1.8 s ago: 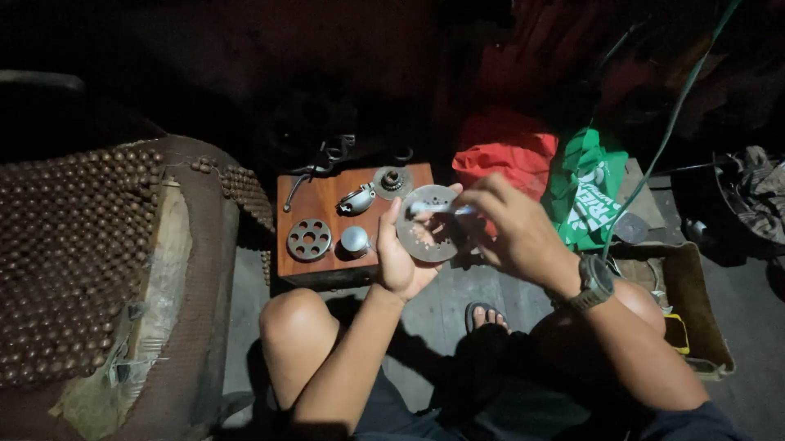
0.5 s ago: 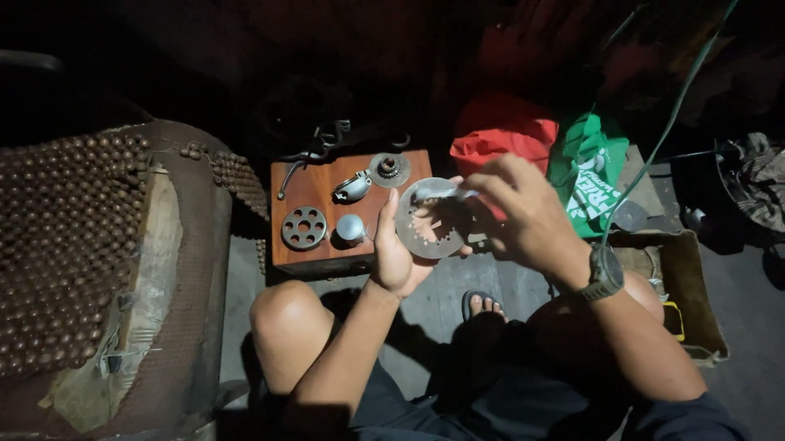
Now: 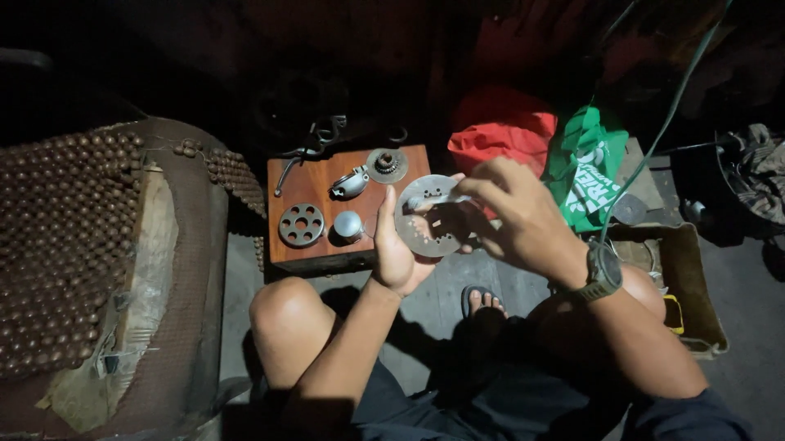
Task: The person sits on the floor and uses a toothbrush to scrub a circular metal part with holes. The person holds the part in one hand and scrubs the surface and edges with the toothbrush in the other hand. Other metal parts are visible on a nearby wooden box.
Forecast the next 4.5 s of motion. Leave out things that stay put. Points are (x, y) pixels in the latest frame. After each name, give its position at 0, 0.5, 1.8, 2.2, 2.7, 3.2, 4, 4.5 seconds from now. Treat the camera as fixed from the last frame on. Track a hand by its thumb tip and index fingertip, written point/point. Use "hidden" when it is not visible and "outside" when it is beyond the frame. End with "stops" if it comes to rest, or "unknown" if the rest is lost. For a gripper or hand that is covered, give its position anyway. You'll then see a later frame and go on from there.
toothbrush: (459, 198) (474, 181) (459, 202) (461, 198) (470, 188) (457, 207) (460, 201) (476, 186)
right hand: (467, 211)/(458, 190) (479, 197)/(474, 171) (468, 216)/(462, 196) (472, 217)/(465, 190) (474, 197)/(473, 181) (467, 215)/(462, 202) (469, 213)/(465, 195) (489, 205)/(480, 174)

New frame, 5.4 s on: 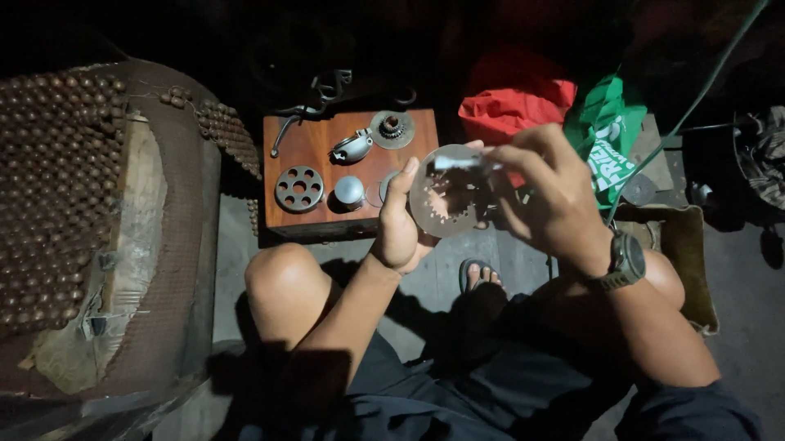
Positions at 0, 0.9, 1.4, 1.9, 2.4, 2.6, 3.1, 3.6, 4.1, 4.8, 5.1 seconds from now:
toothbrush: (487, 160) (493, 156) (484, 164) (499, 150) (486, 167) (504, 146) (488, 163) (495, 152) (490, 161) (485, 169) (486, 169)
left hand: (409, 162)/(472, 149) (409, 160)/(476, 150) (411, 160)/(475, 150) (402, 156)/(475, 143) (410, 165)/(474, 146) (407, 160)/(474, 151) (410, 161)/(477, 152) (410, 160)/(477, 157) (417, 163)/(484, 164) (409, 159)/(479, 158) (408, 160)/(479, 155)
right hand: (495, 174)/(493, 153) (504, 175)/(499, 145) (494, 180)/(492, 156) (506, 163)/(502, 138) (495, 183)/(490, 158) (511, 161)/(507, 135) (498, 184)/(492, 157) (509, 171)/(499, 141) (500, 182)/(494, 151) (495, 188)/(491, 158) (499, 185)/(492, 159)

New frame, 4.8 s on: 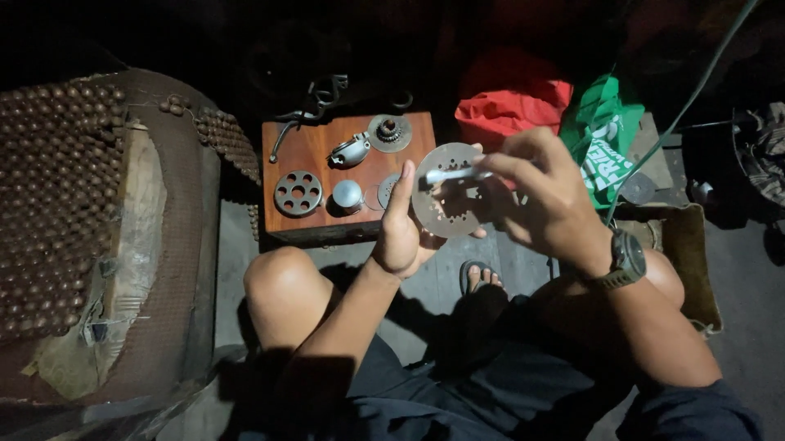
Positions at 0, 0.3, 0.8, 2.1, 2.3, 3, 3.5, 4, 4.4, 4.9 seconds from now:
toothbrush: (480, 172) (480, 171) (494, 151) (486, 156) (479, 168) (477, 170) (483, 161) (485, 159) (476, 168) (481, 159)
right hand: (490, 190)/(485, 160) (493, 187)/(485, 161) (494, 192)/(501, 144) (507, 168)/(487, 145) (501, 194)/(483, 161) (503, 185)/(481, 159) (507, 176)/(489, 151) (509, 170)/(488, 147) (502, 180)/(477, 156) (498, 179)/(483, 147)

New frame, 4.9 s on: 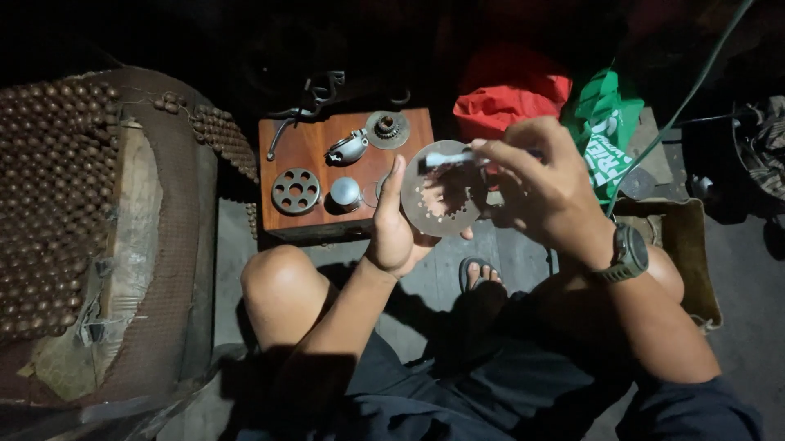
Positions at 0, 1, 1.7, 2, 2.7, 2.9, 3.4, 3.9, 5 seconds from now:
toothbrush: (480, 154) (475, 159) (473, 164) (469, 172) (470, 169) (484, 151) (469, 170) (489, 149) (474, 171)
right hand: (497, 174)/(481, 142) (497, 175)/(478, 147) (499, 180)/(478, 153) (495, 189)/(472, 161) (498, 183)/(473, 158) (507, 170)/(485, 136) (499, 182)/(474, 158) (511, 159)/(491, 136) (503, 181)/(476, 159)

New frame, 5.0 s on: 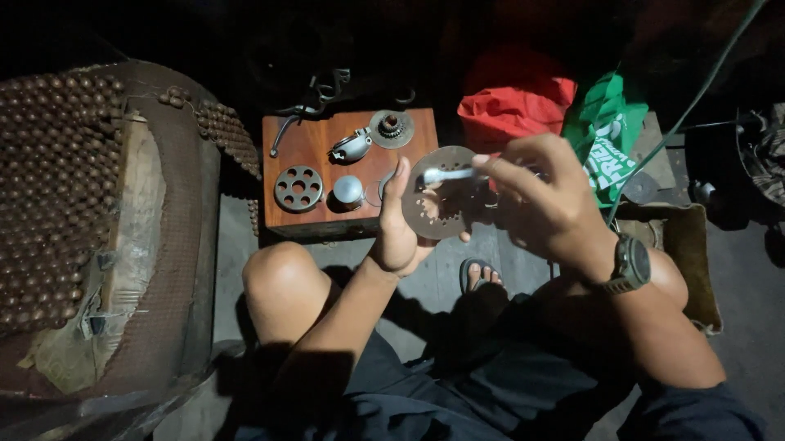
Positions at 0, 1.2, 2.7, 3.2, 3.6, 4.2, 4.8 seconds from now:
toothbrush: (478, 172) (480, 167) (500, 151) (508, 142) stops
left hand: (396, 159)/(468, 165) (398, 157)/(471, 165) (428, 191)/(464, 143) (432, 205)/(471, 153) (432, 203)/(460, 141) (439, 217)/(456, 137) (439, 226)/(448, 134)
right hand: (507, 183)/(482, 160) (508, 176)/(483, 152) (517, 166)/(505, 139) (526, 158)/(514, 129) (527, 159)/(517, 129) (532, 162)/(519, 128) (525, 164)/(520, 133)

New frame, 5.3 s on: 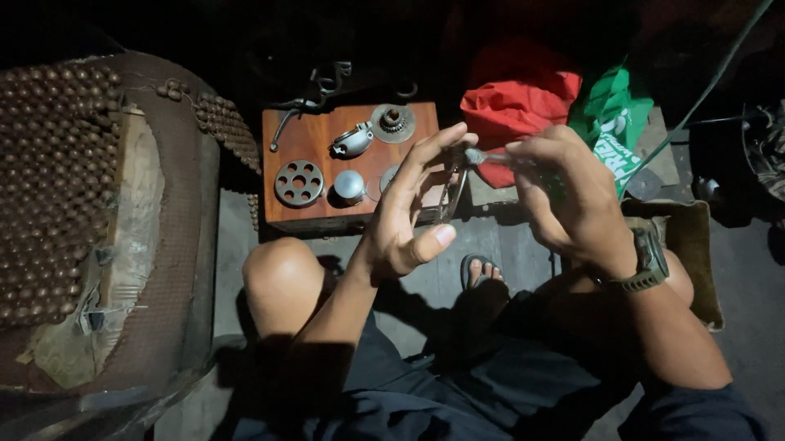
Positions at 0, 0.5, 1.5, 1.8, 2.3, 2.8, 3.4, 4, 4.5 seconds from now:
toothbrush: (513, 159) (517, 150) (519, 158) (520, 161) (528, 151) (518, 161) (520, 157) (531, 148) (520, 159)
right hand: (525, 171)/(519, 146) (528, 165)/(514, 135) (527, 166)/(515, 150) (533, 180)/(520, 152) (540, 164)/(526, 137) (528, 171)/(513, 154) (533, 169)/(515, 145) (538, 155)/(523, 135) (529, 174)/(517, 149)

